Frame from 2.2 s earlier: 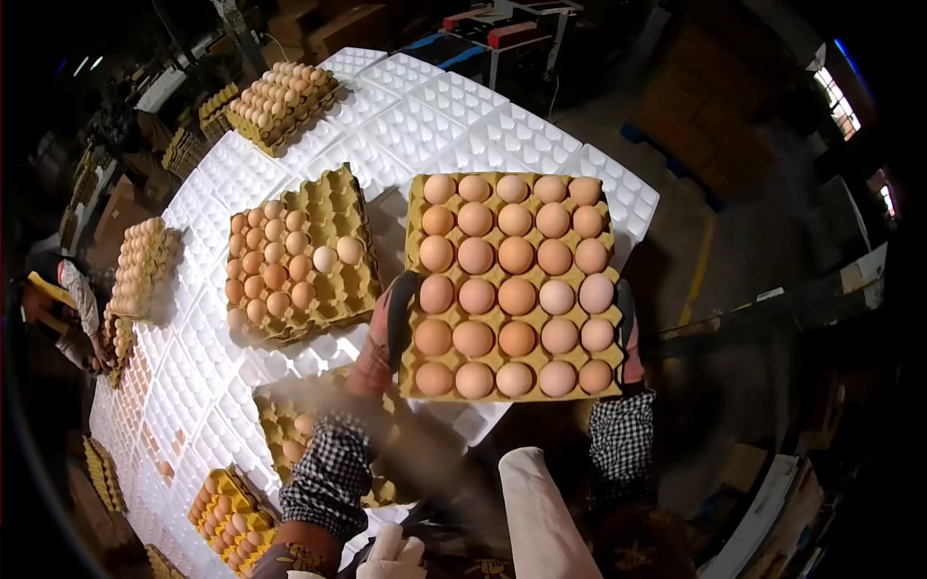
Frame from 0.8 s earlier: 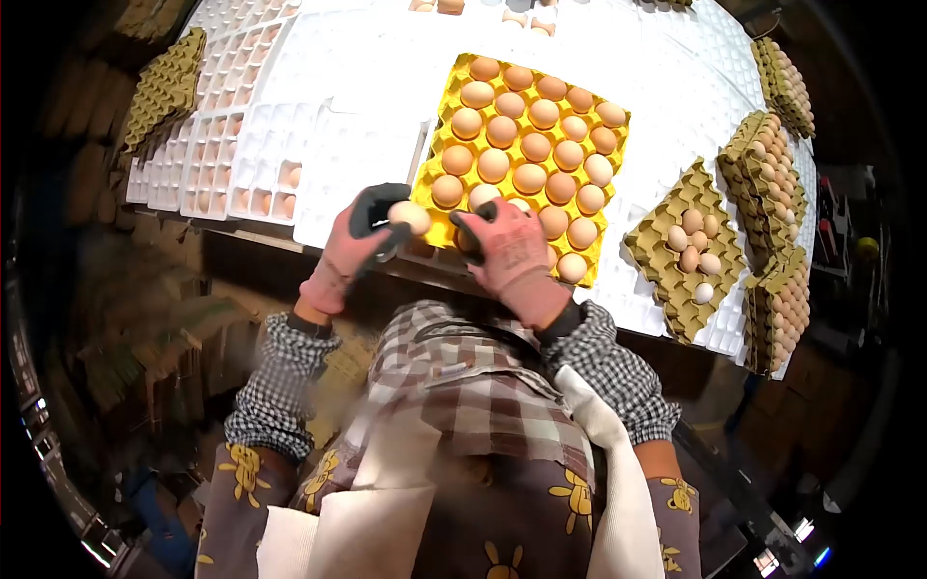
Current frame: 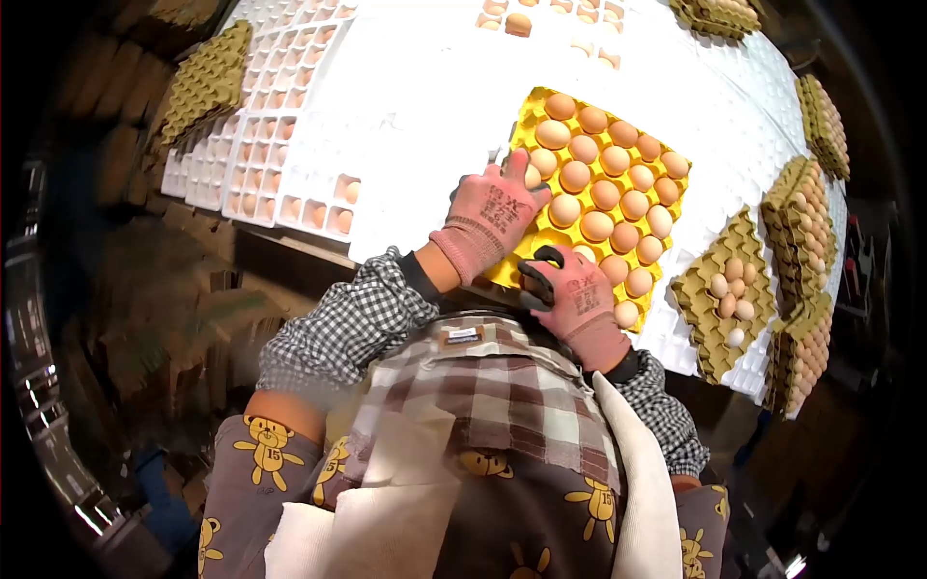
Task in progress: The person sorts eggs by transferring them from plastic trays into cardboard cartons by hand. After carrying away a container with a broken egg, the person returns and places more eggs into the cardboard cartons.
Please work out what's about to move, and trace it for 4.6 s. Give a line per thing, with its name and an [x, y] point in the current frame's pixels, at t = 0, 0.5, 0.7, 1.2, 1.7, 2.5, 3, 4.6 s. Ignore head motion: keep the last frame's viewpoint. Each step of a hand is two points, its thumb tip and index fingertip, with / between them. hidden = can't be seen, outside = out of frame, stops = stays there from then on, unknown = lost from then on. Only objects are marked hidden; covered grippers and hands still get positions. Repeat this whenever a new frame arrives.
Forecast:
left hand: [519, 220]/[535, 189] [385, 239]/[394, 203] [379, 244]/[395, 214] [379, 258]/[394, 224] [531, 177]/[538, 135] [557, 108]/[559, 94] [390, 218]/[399, 184] [644, 131]/[655, 116]
right hand: [538, 307]/[534, 261] [528, 309]/[545, 269] [433, 275]/[460, 241] [409, 287]/[422, 248] [606, 223]/[614, 205] [587, 155]/[590, 130] [424, 210]/[447, 178] [722, 215]/[715, 190]

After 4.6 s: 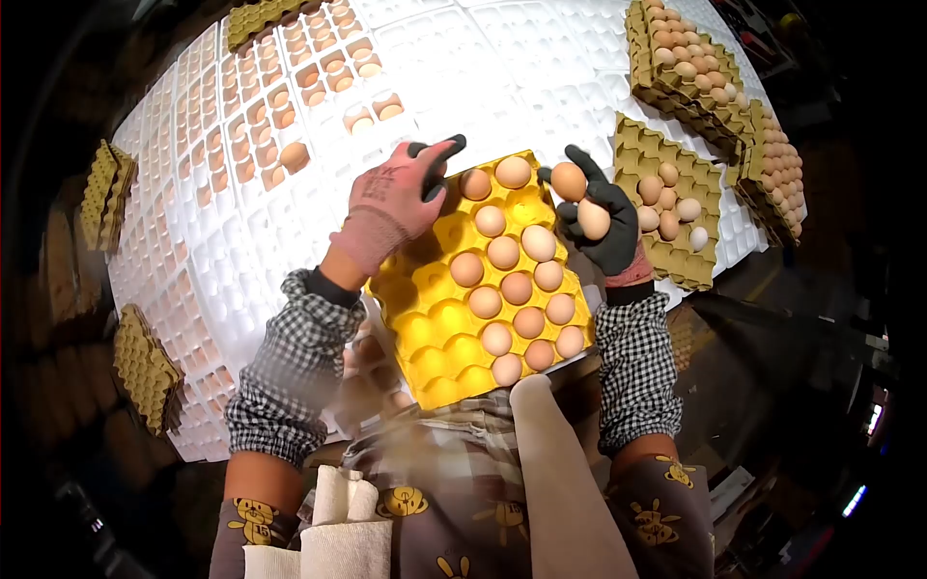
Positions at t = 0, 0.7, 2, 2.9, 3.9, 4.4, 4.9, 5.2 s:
left hand: [449, 188]/[449, 156] [348, 434]/[344, 407] [269, 391]/[243, 371] [479, 311]/[465, 279] [245, 361]/[224, 341] [311, 324]/[295, 294] [364, 291]/[363, 265] [484, 236]/[484, 201]
right hand: [590, 186]/[565, 166] [398, 403]/[382, 360] [347, 402]/[356, 371] [604, 330]/[573, 310] [322, 370]/[314, 337] [328, 290]/[325, 253] [545, 254]/[570, 236] [605, 265]/[595, 250]

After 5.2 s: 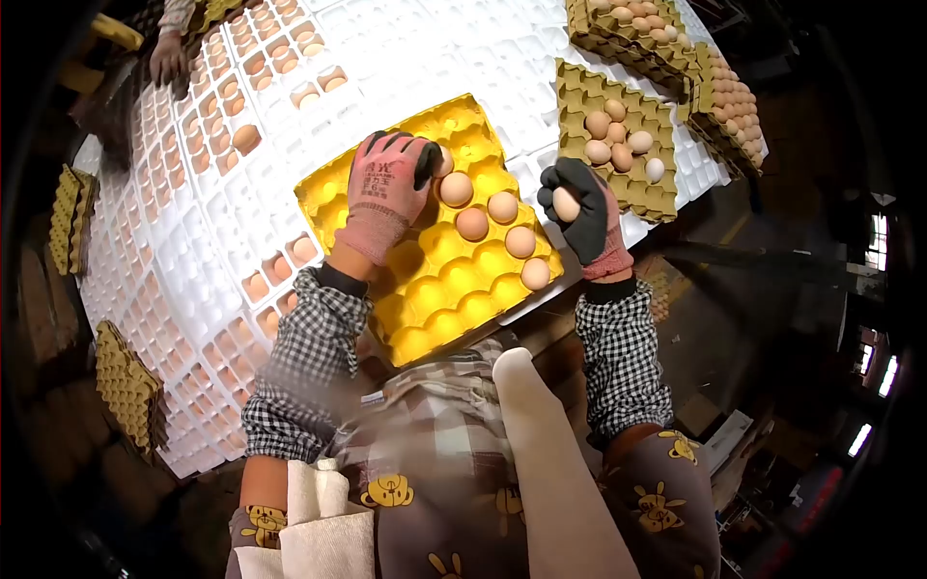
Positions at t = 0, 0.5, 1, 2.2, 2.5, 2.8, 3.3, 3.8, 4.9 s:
bright yellow egg tray: [432, 229] [432, 229] [432, 229] [432, 229] [432, 229] [432, 229] [396, 246] [436, 233] [320, 197]
large brown egg: [246, 138] [246, 138] [246, 138] [246, 138] [246, 138] [238, 122] [357, 165] [555, 262] hidden
left hand: [432, 176]/[428, 143] [389, 141]/[382, 113] [466, 205]/[450, 168] [242, 239]/[225, 217] [242, 235]/[222, 215] [252, 232]/[242, 216] [276, 232]/[273, 220] [321, 267]/[307, 235] [377, 334]/[373, 289]
right hand: [555, 183]/[544, 173] [551, 206]/[521, 196] [635, 186]/[591, 172] [261, 235]/[252, 195] [251, 218]/[245, 178] [231, 134]/[241, 110] [300, 133]/[303, 112] [542, 278]/[570, 237] [401, 201]/[400, 162]

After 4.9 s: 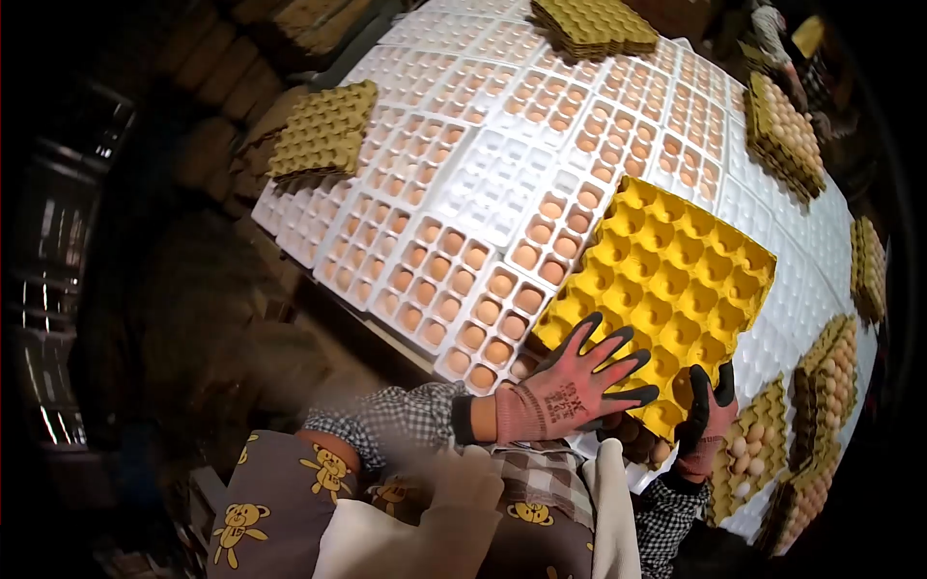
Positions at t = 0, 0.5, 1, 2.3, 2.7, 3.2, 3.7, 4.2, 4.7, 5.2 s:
bright yellow egg tray: [659, 301] [291, 108] [320, 124] stops
left hand: [604, 405]/[644, 390] [281, 174]/[280, 137] [294, 184]/[309, 167] [589, 360]/[608, 336] [585, 358]/[602, 325] [596, 206]/[601, 184] [583, 161]/[591, 138] [556, 201]/[567, 181] [603, 333]/[629, 315] [636, 294]/[653, 271]
right hand: [696, 370]/[709, 349] [510, 296]/[510, 282] [479, 315]/[487, 314] [649, 408]/[626, 387] [620, 376]/[633, 345] [658, 254]/[678, 236] [654, 186]/[660, 172] [691, 218]/[704, 203] [677, 343]/[678, 332] [716, 345]/[714, 325]

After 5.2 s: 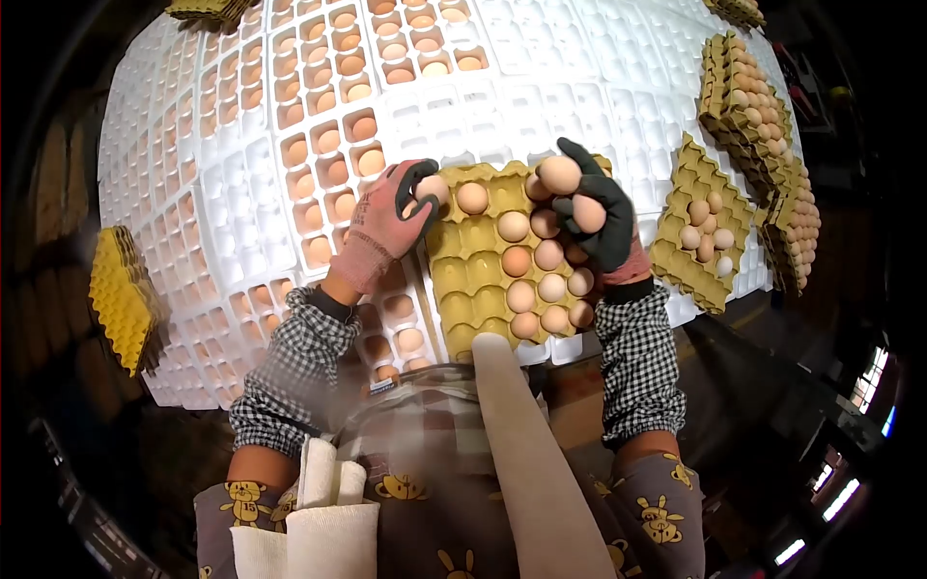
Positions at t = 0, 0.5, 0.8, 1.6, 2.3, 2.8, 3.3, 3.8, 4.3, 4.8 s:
left hand: [435, 205]/[435, 163] [397, 208]/[409, 198] [254, 294]/[228, 279] [234, 235]/[215, 213] [524, 341]/[529, 305] [514, 348]/[512, 307] [502, 281]/[508, 248] [284, 259]/[253, 240] [219, 193]/[199, 170] [252, 205]/[238, 178]
right hand: [578, 184]/[562, 156] [547, 165]/[529, 162] [330, 268]/[329, 241] [279, 252]/[266, 216] [612, 333]/[607, 313] [625, 326]/[609, 307] [598, 303]/[584, 274] [523, 324]/[491, 276] [229, 189]/[226, 155] [282, 249]/[280, 198]

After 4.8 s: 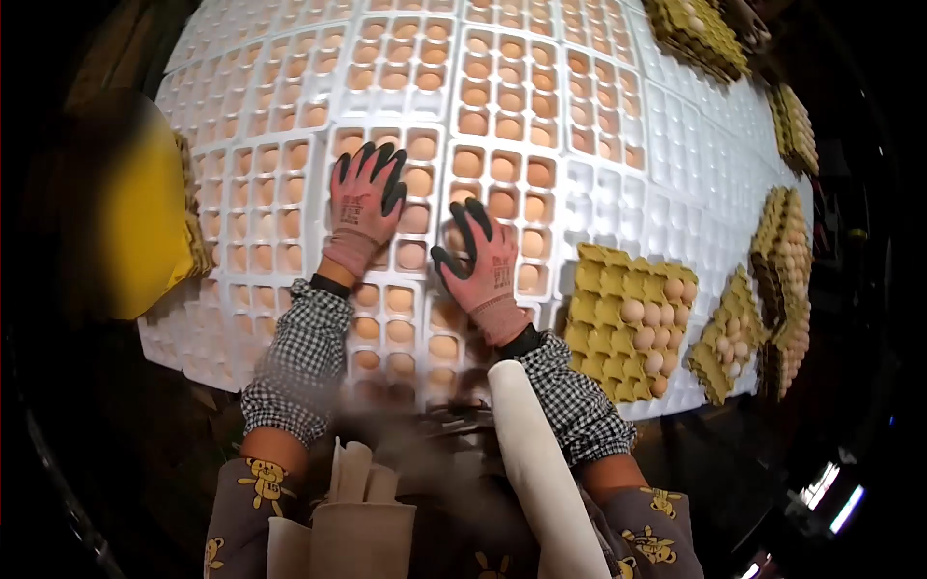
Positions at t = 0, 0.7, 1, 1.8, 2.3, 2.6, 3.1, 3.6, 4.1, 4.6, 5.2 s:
olive cardboard egg tray: [627, 321] [627, 321] [627, 321] [627, 321] [627, 321] [627, 321] [627, 321] [614, 330] [455, 307] stops
left hand: [399, 194]/[397, 158] [649, 321]/[656, 290] [670, 321]/[667, 289] [420, 128]/[387, 99] [330, 76]/[320, 56] [313, 95]/[312, 77] [390, 146]/[388, 121] [558, 343]/[550, 318] [397, 350]/[372, 326] [505, 339]/[506, 302] [497, 303]/[504, 267]
right hand: [435, 260]/[456, 208] [709, 340]/[705, 326] [682, 319]/[688, 298] [705, 310]/[705, 290] [441, 130]/[450, 91] [495, 104]/[514, 74] [647, 158]/[657, 141] [678, 348]/[682, 331] [540, 387]/[542, 351] [541, 356]/[549, 324] [558, 322]/[563, 293]

